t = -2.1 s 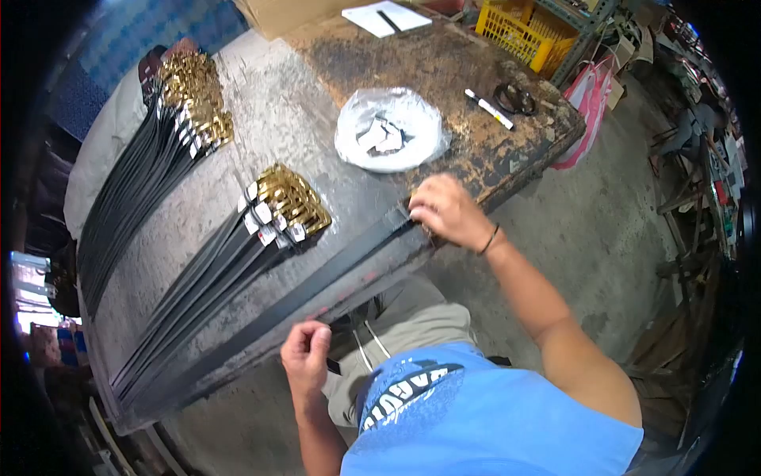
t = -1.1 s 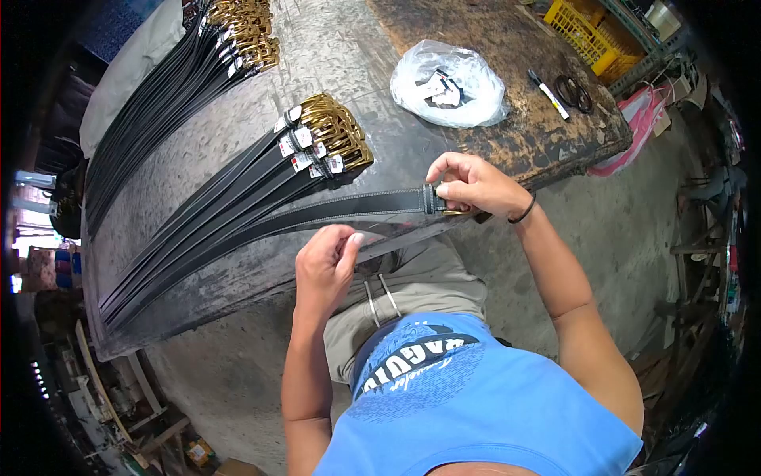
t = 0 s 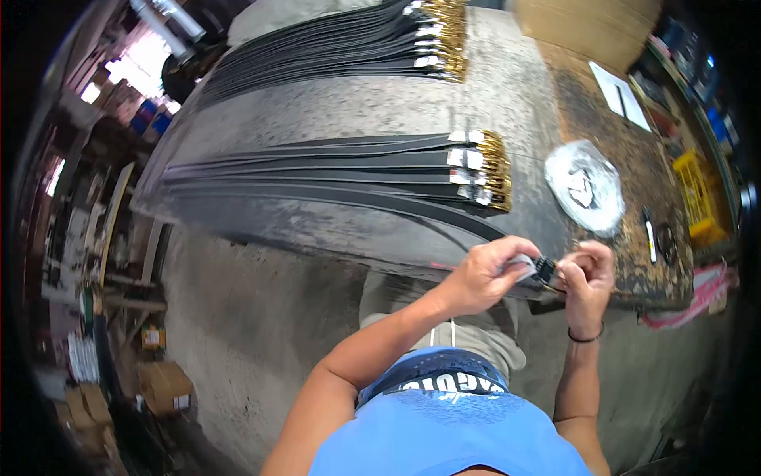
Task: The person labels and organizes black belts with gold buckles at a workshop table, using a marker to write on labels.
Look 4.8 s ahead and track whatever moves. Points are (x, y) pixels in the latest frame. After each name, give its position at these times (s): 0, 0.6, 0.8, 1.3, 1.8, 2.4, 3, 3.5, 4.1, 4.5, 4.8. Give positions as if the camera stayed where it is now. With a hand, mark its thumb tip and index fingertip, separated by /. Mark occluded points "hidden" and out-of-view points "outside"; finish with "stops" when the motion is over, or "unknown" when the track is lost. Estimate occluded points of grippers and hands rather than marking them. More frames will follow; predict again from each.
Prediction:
black belt with gold buckle: (363, 199) (327, 206) (332, 205) (338, 209) (389, 208) (405, 212) (409, 212) (415, 209) (402, 195) stops
small white hang tag: (523, 267) (515, 291) (513, 299) (492, 303) (523, 235) (528, 237) (533, 239) stops
left hand: (526, 268)/(534, 253) (520, 281)/(517, 273) (520, 292)/(516, 282) (499, 293)/(501, 280) (521, 240)/(521, 228) (536, 252)/(539, 243) (541, 257)/(541, 234) (547, 258)/(546, 219) (576, 184)/(575, 169) (569, 167)/(563, 164) (576, 178)/(577, 172)
right hand: (567, 262)/(580, 249) (538, 280)/(537, 273) (533, 287)/(534, 276) (521, 296)/(523, 285) (574, 242)/(572, 236) (561, 259)/(565, 255) (560, 261)/(563, 256) (562, 259)/(566, 254) (605, 195)/(602, 188) (597, 189)/(594, 174) (591, 193)/(587, 182)

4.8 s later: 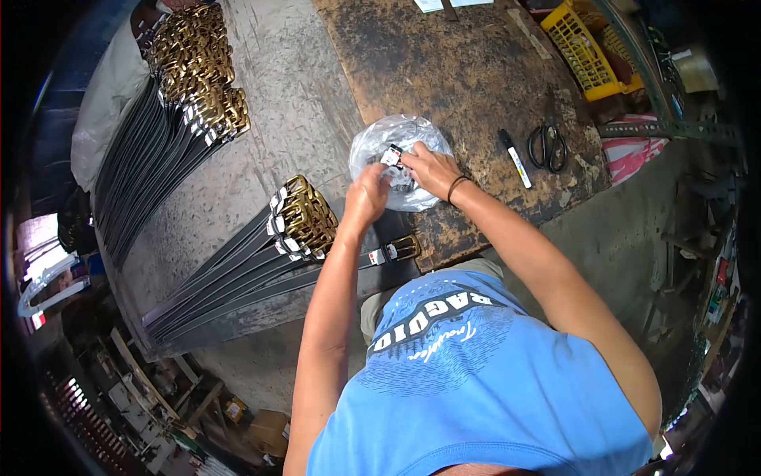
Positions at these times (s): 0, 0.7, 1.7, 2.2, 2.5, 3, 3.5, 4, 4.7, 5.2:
clear plastic bag of tags: (401, 162) (406, 169) (405, 170) (408, 170) (408, 151) (403, 148) (449, 190) (544, 176) (575, 230) (592, 283)
left hand: (386, 179)/(387, 168) (398, 200)/(400, 189) (397, 199)/(398, 186) (372, 170)/(357, 160) (360, 146)/(341, 143) (323, 149)/(315, 129) (463, 165)/(429, 120) (480, 194)/(476, 185) (573, 178)/(560, 176) (592, 329)/(605, 273)
right hand: (414, 172)/(405, 163) (427, 190)/(422, 181) (433, 174)/(436, 171) (439, 163)/(440, 152) (452, 139)/(463, 129) (442, 123)/(449, 119) (442, 192)/(428, 134) (598, 143)/(587, 130) (614, 247)/(648, 177) (651, 234)/(658, 224)

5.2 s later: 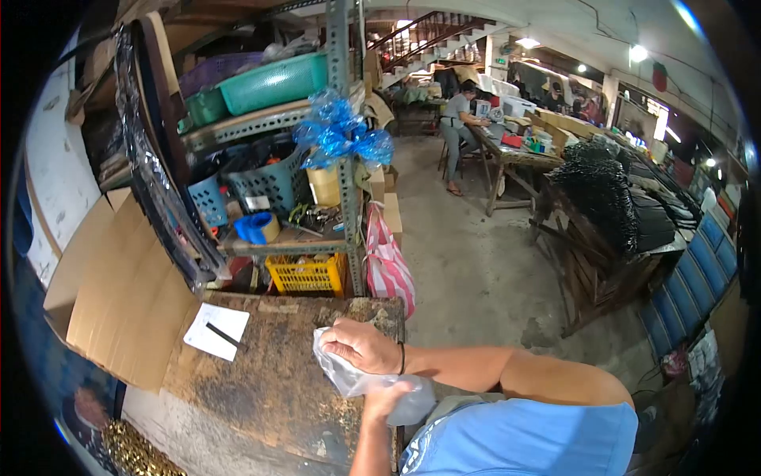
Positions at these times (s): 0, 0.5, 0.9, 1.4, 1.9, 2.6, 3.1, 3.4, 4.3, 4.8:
clear plastic bag of tags: (371, 381) (398, 326) (466, 301) (468, 220) (436, 179) (415, 185) (445, 190) (445, 186) (398, 149) (425, 152)
left hand: (408, 383)/(398, 355) (404, 338)/(408, 326) (484, 310)/(471, 302) (481, 230)/(478, 231) (454, 198)/(448, 195) (428, 199)/(423, 204) (452, 180)/(448, 193) (455, 180)/(442, 185) (385, 141)/(385, 147) (426, 144)/(413, 151)
right hand: (326, 350)/(324, 343) (417, 346)/(389, 314) (479, 288)/(456, 285) (507, 230)/(498, 202) (448, 159)/(449, 159) (442, 131)/(440, 126) (460, 182)/(438, 190) (448, 178)/(444, 179) (394, 137)/(391, 138) (419, 144)/(417, 141)

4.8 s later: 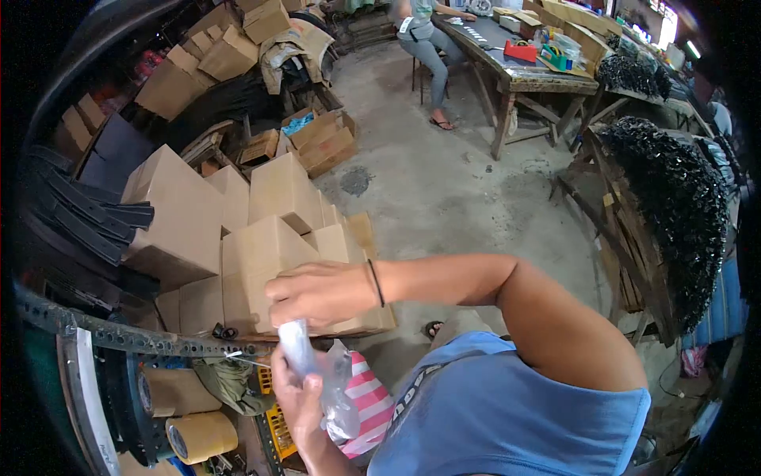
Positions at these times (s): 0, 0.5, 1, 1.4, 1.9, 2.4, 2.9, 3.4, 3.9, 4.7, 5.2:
clear plastic bag of tags: (321, 381) (380, 191) (410, 127) (394, 124) (400, 104) (419, 102) (423, 111) (447, 167) (449, 176) (492, 43) (500, 65)
strip of white barcode labels: (405, 25) (405, 25) (405, 25) (405, 25) (405, 25) (408, 53) (414, 62) (419, 74) (415, 64) stops
left hand: (313, 367)/(295, 340) (367, 183)/(368, 178) (404, 127)/(402, 121) (395, 124)/(391, 120) (398, 97)/(391, 113) (417, 103)/(410, 104) (428, 111)/(413, 117) (454, 176)/(441, 176) (451, 182)/(438, 184) (532, 38)/(520, 32) (555, 48)/(551, 53)
right hand: (300, 326)/(291, 320) (403, 189)/(384, 167) (443, 117)/(442, 117) (444, 43)/(441, 46) (435, 39)/(424, 29) (408, 69)/(408, 72) (415, 81)/(409, 83) (419, 89)/(408, 91) (416, 77)/(401, 77) (413, 68)/(399, 68) (412, 67)/(401, 69)

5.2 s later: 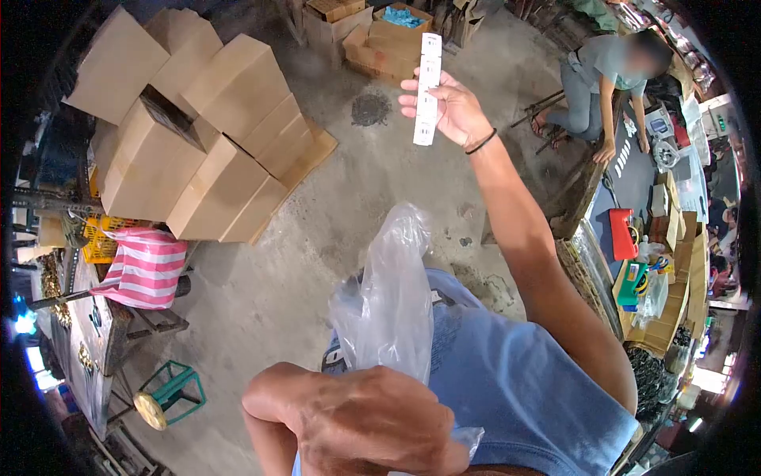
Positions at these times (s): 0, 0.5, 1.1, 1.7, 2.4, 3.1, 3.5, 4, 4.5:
clear plastic bag of tags: (390, 309) (396, 303) (390, 299) (388, 287) (308, 253) (298, 254) (300, 228) (333, 221) (317, 221)
strip of white barcode labels: (427, 89) (423, 89) (420, 87) (416, 87) (406, 99) (394, 103) (332, 154) (315, 146) (321, 178)
left hand: outside/(441, 459) outside outside outside (286, 266)/(288, 254) (270, 255)/(276, 257) (292, 228)/(290, 232) (312, 239)/(310, 240) (282, 204)/(296, 204)
right hand: (429, 88)/(416, 73) (426, 88)/(413, 72) (421, 85)/(407, 70) (418, 87)/(404, 72) (409, 104)/(392, 89) (398, 113)/(380, 97) (333, 181)/(323, 161) (345, 165)/(337, 151) (327, 202)/(316, 202)

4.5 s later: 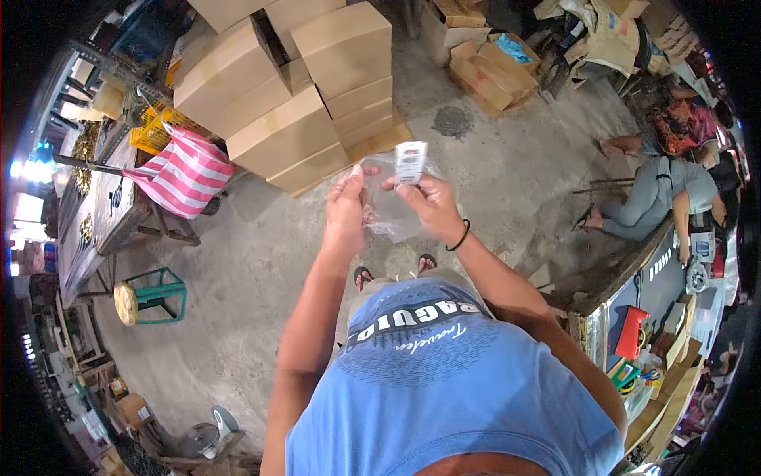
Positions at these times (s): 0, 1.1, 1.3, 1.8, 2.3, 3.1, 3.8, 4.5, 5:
clear plastic bag of tags: (386, 200) (394, 238) (388, 240) (250, 224) (273, 233) (152, 138) (90, 118) (94, 91) (103, 80)
strip of white barcode labels: (410, 163) (324, 244) (326, 244) hidden hidden hidden hidden hidden hidden
left hand: (361, 170)/(374, 176) (327, 241)/(340, 231) (326, 242)/(343, 234) (198, 254)/(211, 201) (301, 256)/(330, 235) (162, 160)/(171, 147) (75, 103)/(80, 106) (90, 59)/(94, 56) (98, 66)/(103, 62)
right hand: (404, 187)/(393, 182) (447, 290)/(430, 240) (444, 273)/(449, 205) (265, 242)/(246, 226) (227, 204)/(228, 199) (159, 151)/(125, 153) (121, 31)/(114, 24) (118, 26)/(115, 22) (106, 49)/(114, 44)

